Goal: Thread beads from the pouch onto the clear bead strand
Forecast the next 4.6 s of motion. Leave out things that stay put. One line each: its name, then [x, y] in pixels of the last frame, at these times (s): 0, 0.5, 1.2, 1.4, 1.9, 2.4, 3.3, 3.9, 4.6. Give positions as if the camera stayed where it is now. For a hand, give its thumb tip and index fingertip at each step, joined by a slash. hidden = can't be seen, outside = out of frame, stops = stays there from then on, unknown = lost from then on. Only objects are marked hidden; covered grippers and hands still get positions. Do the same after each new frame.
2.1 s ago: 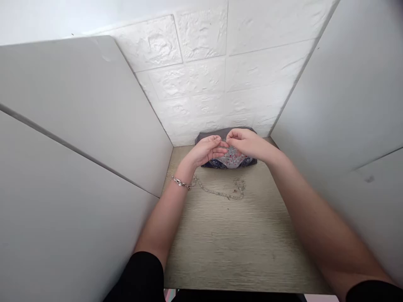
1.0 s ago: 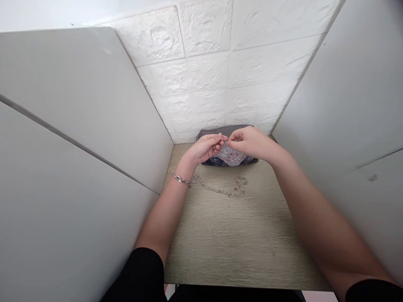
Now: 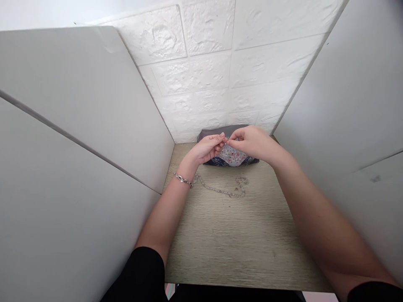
left hand: [225, 134]/[226, 142] [225, 134]/[224, 143] [226, 134]/[223, 143] [227, 134]/[224, 143] [225, 131]/[224, 140] [225, 128]/[223, 138] [223, 126]/[224, 136] [219, 124]/[226, 132] [232, 166]/[235, 158]
right hand: [229, 141]/[232, 147] [230, 142]/[234, 149] [228, 144]/[231, 150] [225, 142]/[228, 149] [225, 137]/[227, 141] [226, 135]/[224, 138] [224, 135]/[221, 137] [233, 130]/[233, 135] [238, 119]/[239, 125]

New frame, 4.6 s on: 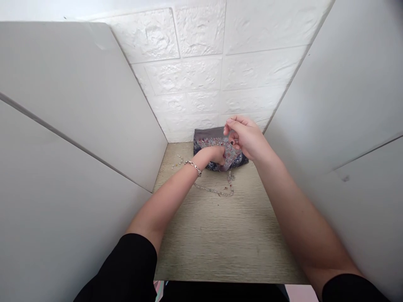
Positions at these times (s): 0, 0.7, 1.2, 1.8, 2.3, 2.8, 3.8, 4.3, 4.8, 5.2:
left hand: [222, 166]/[226, 158] [229, 156]/[226, 157] [214, 136]/[217, 134] [216, 138]/[220, 136] [213, 136]/[216, 136] [215, 137]/[217, 138] stops
right hand: [227, 121]/[228, 127] [231, 117]/[231, 123] [227, 134]/[227, 138] [227, 138]/[225, 142] [227, 138]/[226, 142] [228, 140]/[227, 144] [228, 139]/[227, 145] [227, 139]/[226, 144] [224, 140]/[224, 143] [224, 139]/[223, 142]

